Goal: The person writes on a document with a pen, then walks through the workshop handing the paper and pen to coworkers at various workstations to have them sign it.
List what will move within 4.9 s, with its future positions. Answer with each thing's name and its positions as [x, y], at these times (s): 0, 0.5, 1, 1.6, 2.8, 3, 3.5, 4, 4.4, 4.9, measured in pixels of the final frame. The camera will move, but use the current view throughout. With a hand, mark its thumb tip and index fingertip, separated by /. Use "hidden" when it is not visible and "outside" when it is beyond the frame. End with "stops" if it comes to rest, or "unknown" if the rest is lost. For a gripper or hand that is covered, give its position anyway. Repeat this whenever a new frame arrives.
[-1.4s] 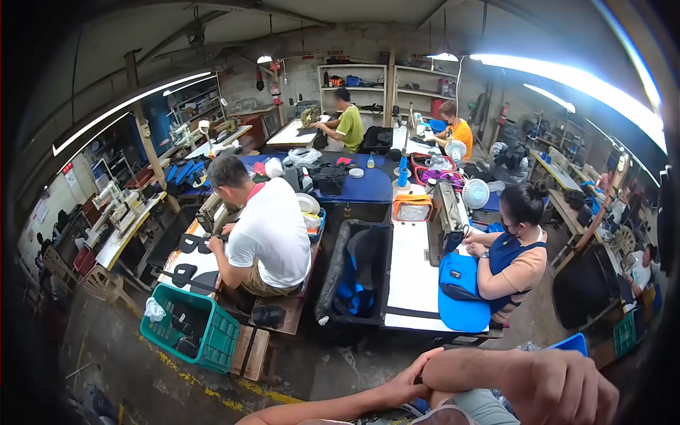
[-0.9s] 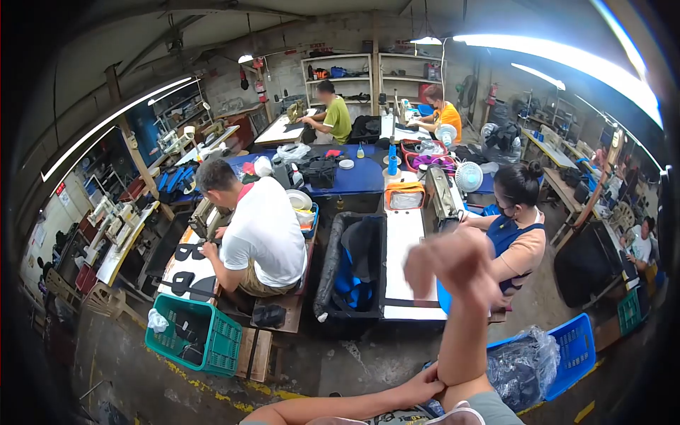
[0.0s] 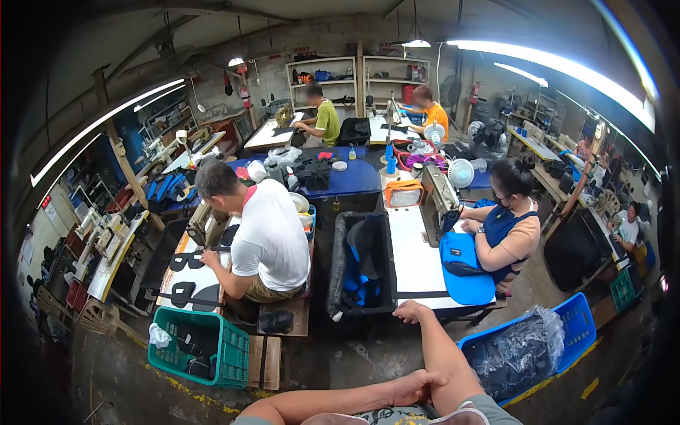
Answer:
left hand: [441, 382]/[448, 381] [436, 390]/[439, 394] [426, 404]/[428, 406] [434, 412]/[435, 415] [350, 386]/[347, 386] [310, 420]/[308, 420] [343, 381]/[344, 380] [328, 390]/[330, 389] [356, 373]/[357, 372] [360, 394]/[355, 393]
right hand: [393, 313]/[396, 312] [404, 322]/[406, 322] [405, 332]/[407, 332] [414, 336]/[416, 336] [414, 369]/[415, 364] [422, 395]/[422, 391] [415, 398]/[419, 403] [402, 397]/[409, 394] [326, 364]/[295, 338] [409, 387]/[416, 381]

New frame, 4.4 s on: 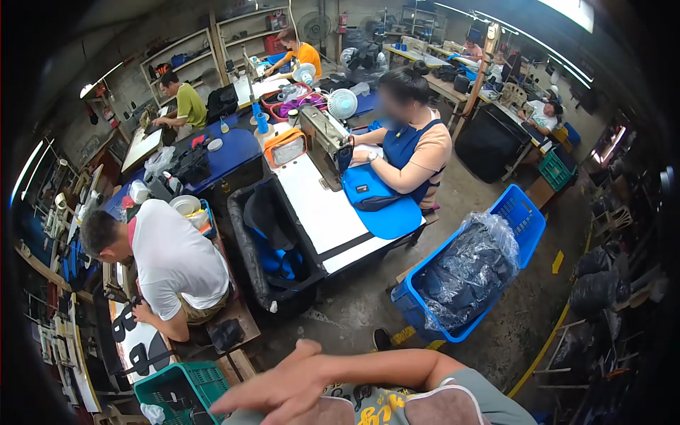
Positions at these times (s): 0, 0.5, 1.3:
white paper document: [367, 154] [367, 154] [415, 170]
left hand: [323, 352]/[324, 350] [339, 370]/[335, 370] [348, 196]/[346, 202]
right hand: [271, 418]/[229, 397] [379, 348]/[383, 338] [436, 189]/[439, 182]

